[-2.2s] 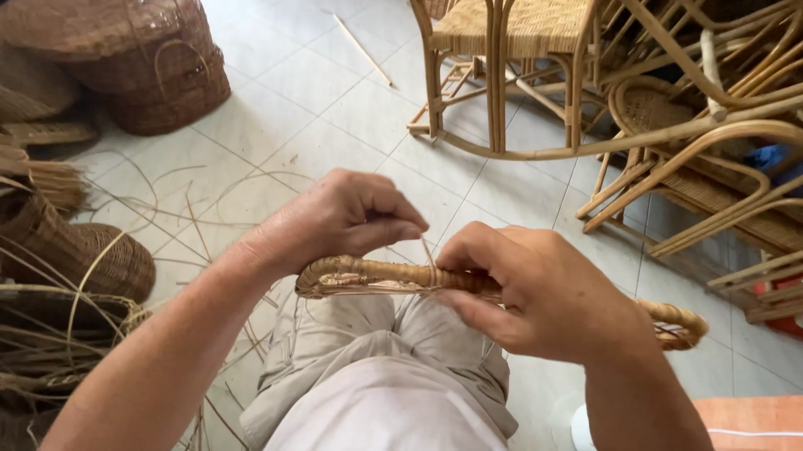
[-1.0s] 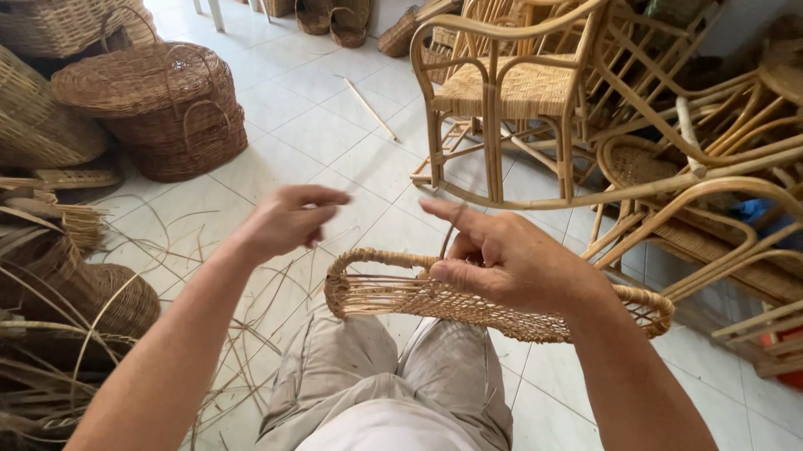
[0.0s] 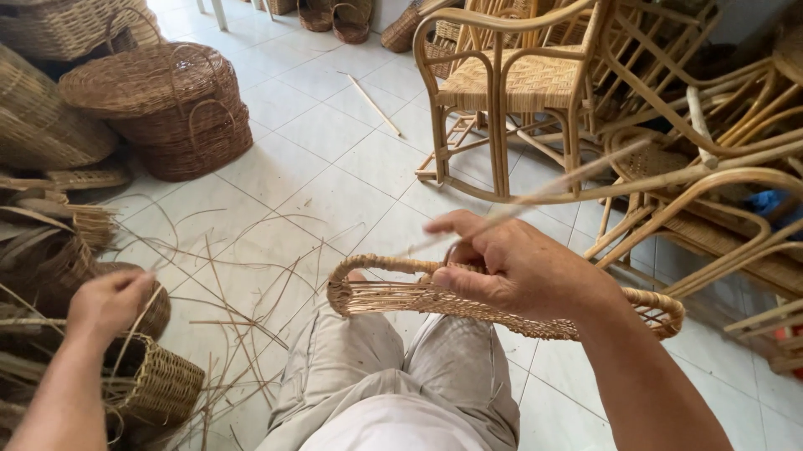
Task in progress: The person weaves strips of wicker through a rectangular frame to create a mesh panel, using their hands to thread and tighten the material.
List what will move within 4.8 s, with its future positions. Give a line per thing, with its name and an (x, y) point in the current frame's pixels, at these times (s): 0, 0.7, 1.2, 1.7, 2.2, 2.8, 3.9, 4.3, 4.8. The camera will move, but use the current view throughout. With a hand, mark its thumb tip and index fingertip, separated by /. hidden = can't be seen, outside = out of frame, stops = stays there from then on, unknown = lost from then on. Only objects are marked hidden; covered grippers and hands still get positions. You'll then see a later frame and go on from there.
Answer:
rectangular woven wicker panel: (502, 316) (511, 319) (501, 314) (503, 307) (505, 301) stops
long thin wicker strip: (401, 254) (407, 235) (416, 175) (418, 140) (460, 135) (432, 127) (440, 134) (466, 142) (458, 180)
left hand: (153, 274)/(150, 275) (363, 227)/(369, 222) (382, 204)/(380, 209) (434, 225)/(441, 213) (446, 268)/(453, 210) (435, 177)/(427, 183) (432, 204)/(428, 198) (400, 263)/(447, 222) (426, 281)/(439, 261)
right hand: (438, 282)/(433, 243) (444, 290)/(450, 279) (443, 277)/(419, 218) (446, 262)/(443, 249) (443, 248)/(449, 245) (444, 253)/(449, 252) (443, 250)/(448, 251) (447, 249)/(449, 250) (445, 256)/(464, 250)

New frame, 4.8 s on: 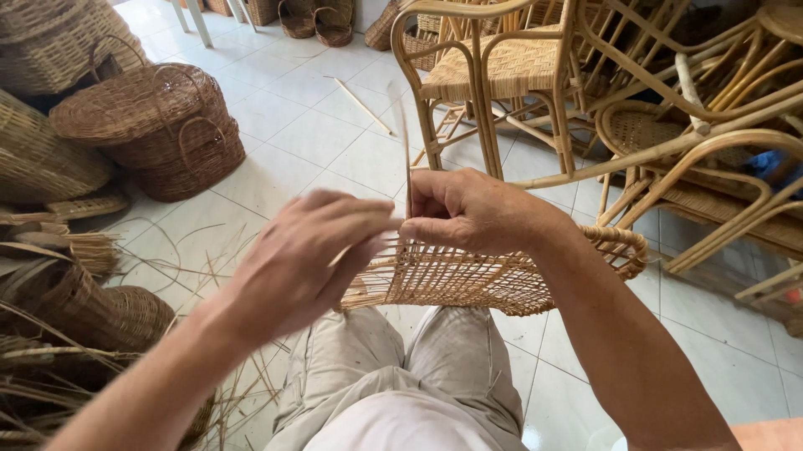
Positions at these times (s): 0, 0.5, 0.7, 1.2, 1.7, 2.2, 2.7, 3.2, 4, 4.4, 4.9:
rectangular woven wicker panel: (470, 273) (468, 269) (463, 272) (462, 280) (467, 275) (453, 287) (459, 292) (469, 304) (469, 303) (467, 300) (439, 312)
long thin wicker strip: (405, 157) (340, 174) (235, 302) (317, 411) (350, 290) (344, 294) (387, 279) (390, 311) (148, 426) (171, 412) (313, 403)
left hand: (375, 255)/(393, 236) (222, 427)/(208, 425) (184, 435)/(157, 412) (370, 358)/(386, 326) (270, 432)/(278, 419) (319, 396)/(290, 334) (385, 307)/(402, 316) (366, 359)/(370, 366) (350, 342)/(356, 327) (382, 337)/(388, 343) (401, 371)/(382, 364)
right hand: (405, 233)/(425, 226) (402, 222)/(420, 219) (398, 226)/(418, 222) (399, 238)/(417, 231) (407, 231)/(397, 214) (397, 251)/(389, 249) (391, 253)/(387, 252) (400, 303)/(399, 291) (401, 307)/(391, 295) (403, 306)/(391, 290) (429, 402)/(405, 352)

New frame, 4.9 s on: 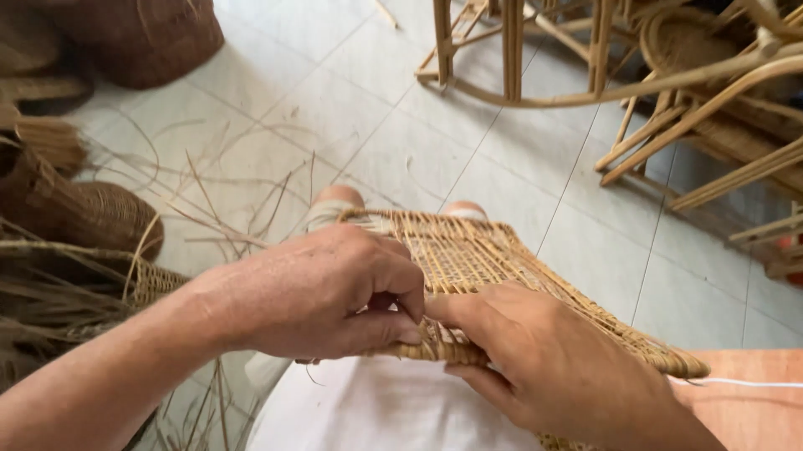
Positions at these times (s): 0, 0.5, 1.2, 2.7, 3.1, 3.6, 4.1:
rectangular woven wicker panel: (470, 269) (423, 260) (424, 267) (393, 233) (370, 220) (363, 218) (363, 219)
long thin wicker strip: (311, 373) (154, 335) (145, 344) (125, 379) (93, 406) (100, 427) (105, 428)
left hand: (420, 340)/(397, 328) (397, 351)/(395, 351) (393, 340)/(391, 341) (343, 263)/(347, 258) (326, 254)/(327, 250) (331, 259)/(333, 256) (337, 256)/(338, 254)
right hand: (449, 371)/(423, 312) (445, 375)/(429, 354) (437, 387)/(421, 368) (502, 282)/(517, 228) (453, 242)/(460, 203) (405, 256)/(389, 254) (407, 268)/(383, 271)

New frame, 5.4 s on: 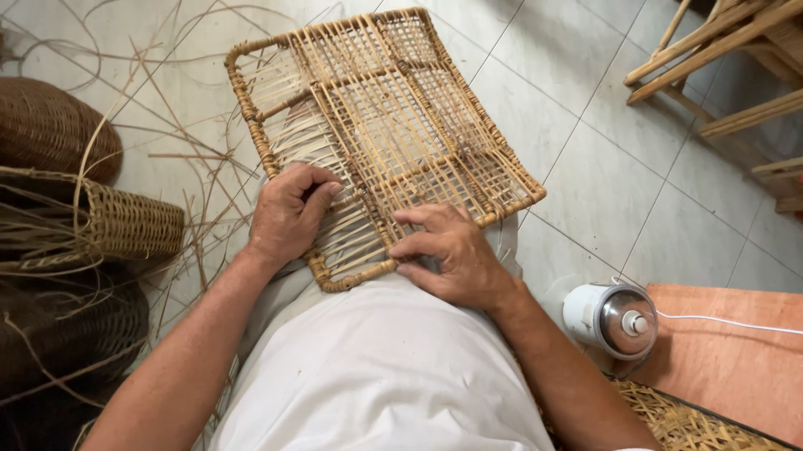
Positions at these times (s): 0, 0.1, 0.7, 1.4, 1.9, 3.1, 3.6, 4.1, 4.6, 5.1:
long thin wicker strip: (82, 372) hidden hidden hidden (393, 139) (390, 131) (394, 129) (402, 117) (403, 91) (408, 163)
left hand: (337, 183)/(339, 180) (336, 182)/(337, 181) (338, 184)/(340, 179) (101, 74)/(109, 92) (367, 231)/(373, 224) (344, 221)/(345, 219) (155, 249)/(151, 239) (189, 165)/(208, 159) (195, 244)/(209, 248) (312, 197)/(313, 176)
right hand: (398, 269)/(392, 255) (396, 269)/(392, 259) (363, 220)/(369, 219) (372, 222)/(384, 228) (379, 216)/(389, 222) (389, 216)/(402, 222) (388, 216)/(395, 218) (387, 217)/(388, 213) (383, 219)/(386, 218) (379, 215)/(387, 217)

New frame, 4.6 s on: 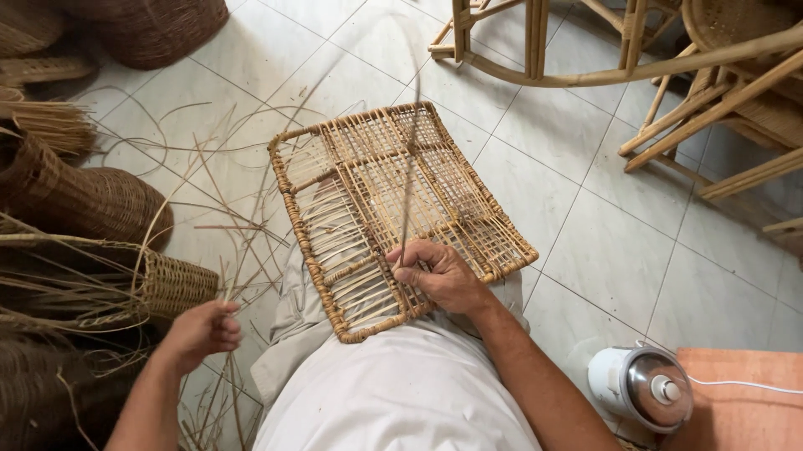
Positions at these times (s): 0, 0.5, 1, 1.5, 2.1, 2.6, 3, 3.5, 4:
long thin wicker strip: (410, 169) (414, 227) (406, 201) (394, 151) (387, 145) (376, 140) (371, 138) (376, 140) (368, 139)
left hand: (227, 304)/(238, 307) (333, 257)/(335, 240) (357, 248)/(361, 238) (370, 238)/(365, 236) (362, 243)/(357, 229) (373, 278)/(365, 228) (362, 272)/(365, 226) (359, 267)/(371, 215) (361, 268)/(366, 248)

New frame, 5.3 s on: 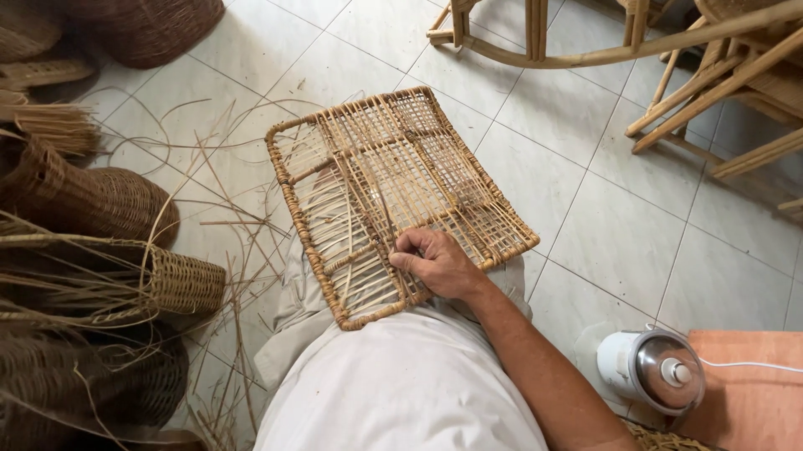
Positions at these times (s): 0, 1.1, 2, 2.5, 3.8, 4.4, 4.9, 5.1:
long thin wicker strip: (349, 251) hidden (317, 364) (286, 352) (559, 329) (563, 315) (584, 246) (610, 303)
right hand: (389, 260)/(398, 262) (391, 261)/(399, 265) (385, 260)/(394, 260) (384, 260)/(395, 260) (405, 264)/(385, 269) (395, 273)/(380, 281) (402, 270)/(385, 278) (404, 271)/(387, 277)

